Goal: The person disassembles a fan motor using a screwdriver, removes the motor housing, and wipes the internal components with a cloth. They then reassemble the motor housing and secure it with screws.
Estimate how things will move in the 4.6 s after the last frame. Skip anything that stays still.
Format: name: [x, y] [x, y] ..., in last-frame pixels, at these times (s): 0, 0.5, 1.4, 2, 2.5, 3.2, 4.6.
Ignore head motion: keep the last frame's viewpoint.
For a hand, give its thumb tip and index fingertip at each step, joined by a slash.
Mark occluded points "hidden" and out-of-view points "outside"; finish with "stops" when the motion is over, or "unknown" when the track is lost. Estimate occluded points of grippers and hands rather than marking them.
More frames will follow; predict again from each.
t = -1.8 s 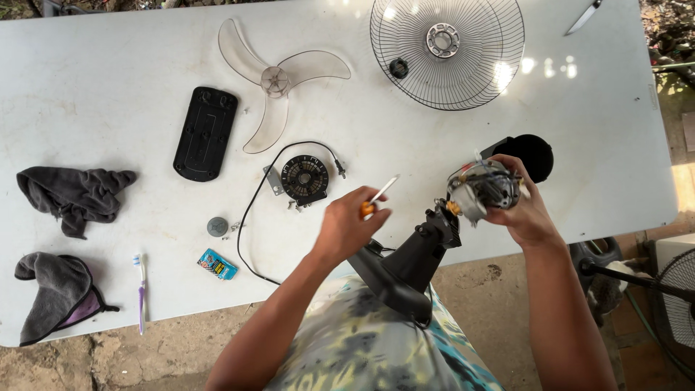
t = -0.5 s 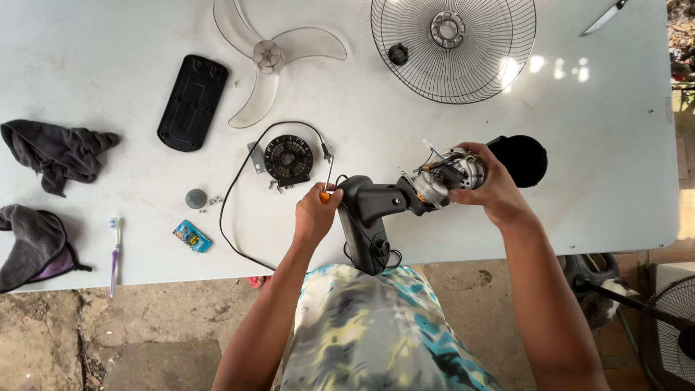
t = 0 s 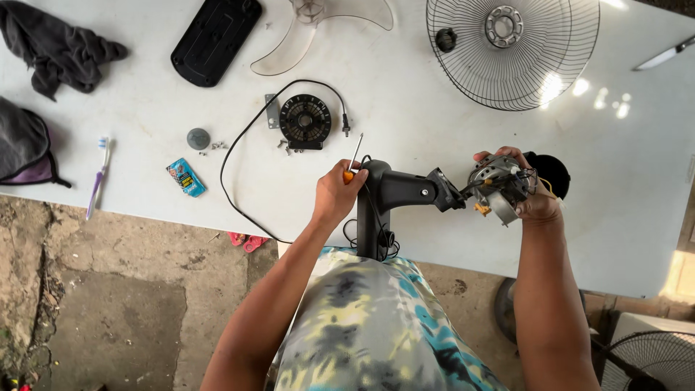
black fan stand with motor: [418, 192] [422, 188] [463, 178] [424, 171] [409, 173] [399, 172] [412, 140]
orange-handled screwdriver: [351, 167] [355, 158] [417, 181] [374, 180] [356, 177] [403, 206] [398, 187]
left hand: [365, 172]/[358, 169] [375, 165]/[369, 169] [430, 192]/[431, 175] [377, 183]/[377, 176] [355, 179]/[358, 166] [392, 215]/[399, 200] [398, 193]/[396, 184]
right hand: [521, 212]/[499, 152] [503, 213]/[506, 159] [510, 227]/[518, 196] [442, 226]/[495, 199] [445, 246]/[464, 209] [442, 203]/[442, 211] [428, 198]/[436, 193]

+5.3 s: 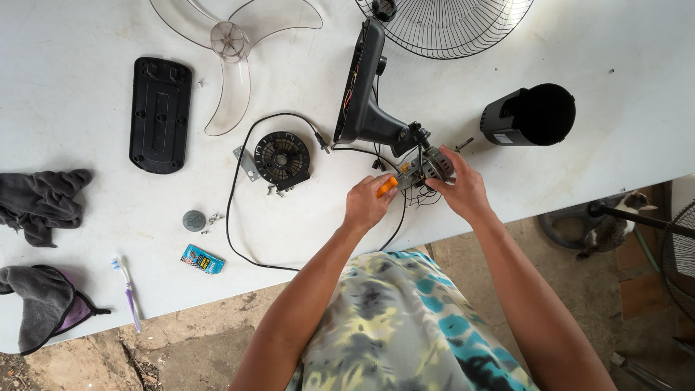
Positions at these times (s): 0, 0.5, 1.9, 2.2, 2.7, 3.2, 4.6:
black fan stand with motor: [389, 130] [385, 129] [387, 142] [390, 153] [389, 157] [393, 151] [394, 128]
orange-handled screwdriver: [393, 182] [393, 181] [399, 190] [399, 196] [397, 197] [394, 198] [400, 183]
left hand: [395, 190]/[391, 174] [394, 188]/[387, 179] [402, 197]/[396, 192] [403, 203]/[392, 205] [401, 198]/[396, 217] [393, 201]/[386, 203] [389, 182]/[383, 181]
right hand: [426, 181]/[441, 147] [424, 182]/[439, 146] [430, 190]/[443, 153] [433, 200]/[443, 166] [430, 201]/[439, 166] [429, 201]/[439, 158] [432, 185]/[443, 159]

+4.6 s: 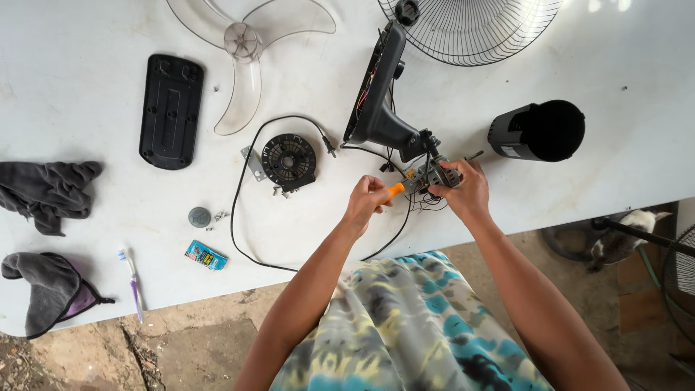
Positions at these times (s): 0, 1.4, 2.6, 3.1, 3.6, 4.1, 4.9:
left hand: [387, 187]/[382, 185] [389, 193]/[377, 185] [379, 179]/[377, 181] [381, 195]/[376, 189] [386, 194]/[381, 198] [388, 196]/[384, 203] [388, 191]/[390, 208]
right hand: [430, 191]/[443, 166] [427, 187]/[444, 161] [431, 186]/[443, 163] [447, 166]/[443, 164] [447, 171]/[445, 169] [456, 181]/[448, 174] [454, 179]/[448, 174]

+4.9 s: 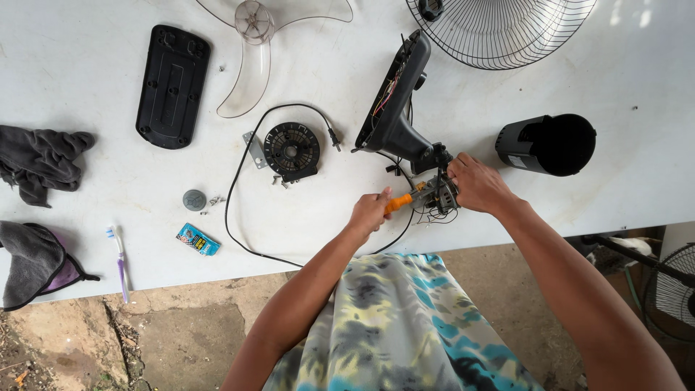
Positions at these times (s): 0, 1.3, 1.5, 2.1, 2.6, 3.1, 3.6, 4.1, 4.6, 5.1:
black fan stand with motor: [407, 141] [409, 142] [412, 141] [411, 146] [414, 144] [414, 142] [417, 137] [415, 131] stops
orange-handled screwdriver: [404, 200] [394, 198] [397, 197] [393, 201] [394, 198] [398, 197] [402, 190] [400, 184] stops
left hand: [393, 190]/[392, 207] [386, 197]/[376, 198] [390, 204]/[379, 199] [382, 193]/[381, 209] [375, 187]/[372, 198] [377, 185]/[370, 193] [385, 183]/[372, 180] [378, 171]/[374, 177] [378, 166]/[373, 177] [387, 170]/[389, 177]
right hand: [461, 184]/[455, 179] [444, 214]/[448, 179] [443, 212]/[451, 178] [446, 215]/[450, 182] [447, 212]/[454, 178] [449, 210]/[456, 178] [451, 207]/[458, 174] [450, 202]/[457, 168] stops

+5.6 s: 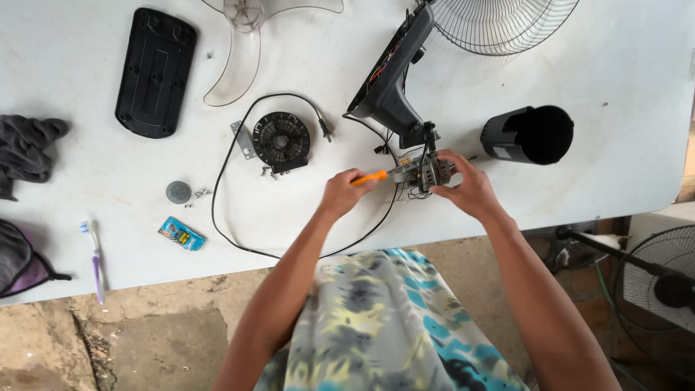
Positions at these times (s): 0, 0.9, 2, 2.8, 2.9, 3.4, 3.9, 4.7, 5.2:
black fan stand with motor: [402, 117] [400, 117] [402, 112] [392, 110] [391, 106] [395, 118] stops
orange-handled screwdriver: [379, 176] [353, 189] [406, 179] [437, 145] [437, 143] [414, 146] [250, 179] [279, 211] [293, 238]
left hand: [375, 181]/[368, 182] [345, 197]/[338, 187] [411, 192]/[398, 181] [426, 159]/[422, 151] [426, 159]/[421, 149] [402, 168]/[397, 160] [250, 188]/[244, 192] [262, 217]/[244, 208] [71, 181]/[26, 162]
right hand: [433, 191]/[440, 158] [460, 158]/[456, 149] [435, 169]/[440, 158] [433, 163]/[435, 152] [433, 161]/[436, 152] [439, 159]/[446, 145] [279, 190]/[268, 185] [427, 176]/[418, 168] [462, 200]/[408, 198]

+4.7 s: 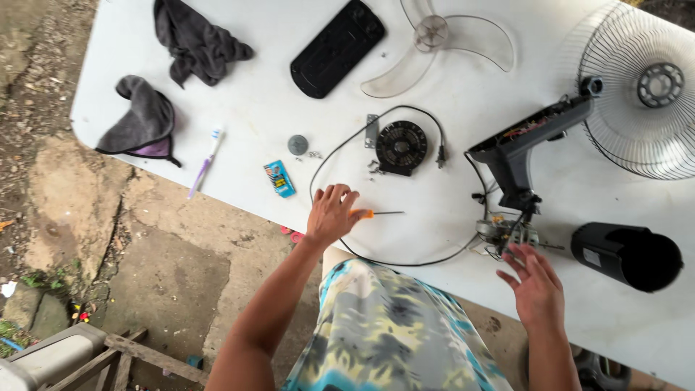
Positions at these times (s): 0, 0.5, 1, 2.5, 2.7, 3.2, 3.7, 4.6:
black fan stand with motor: [514, 177] [514, 177] [514, 177] [514, 177] [514, 177] [514, 177] [514, 177] [527, 254]
orange-handled screwdriver: [369, 214] [365, 245] stops
dark grey cloth: [198, 46] [198, 46] hidden outside outside outside [567, 357] [572, 336]
left hand: [363, 210]/[354, 194] [237, 97]/[223, 66] unknown
right hand: [528, 258]/[520, 247] [557, 296]/[507, 265] outside outside outside outside [592, 372]/[596, 357] [602, 359]/[600, 338]

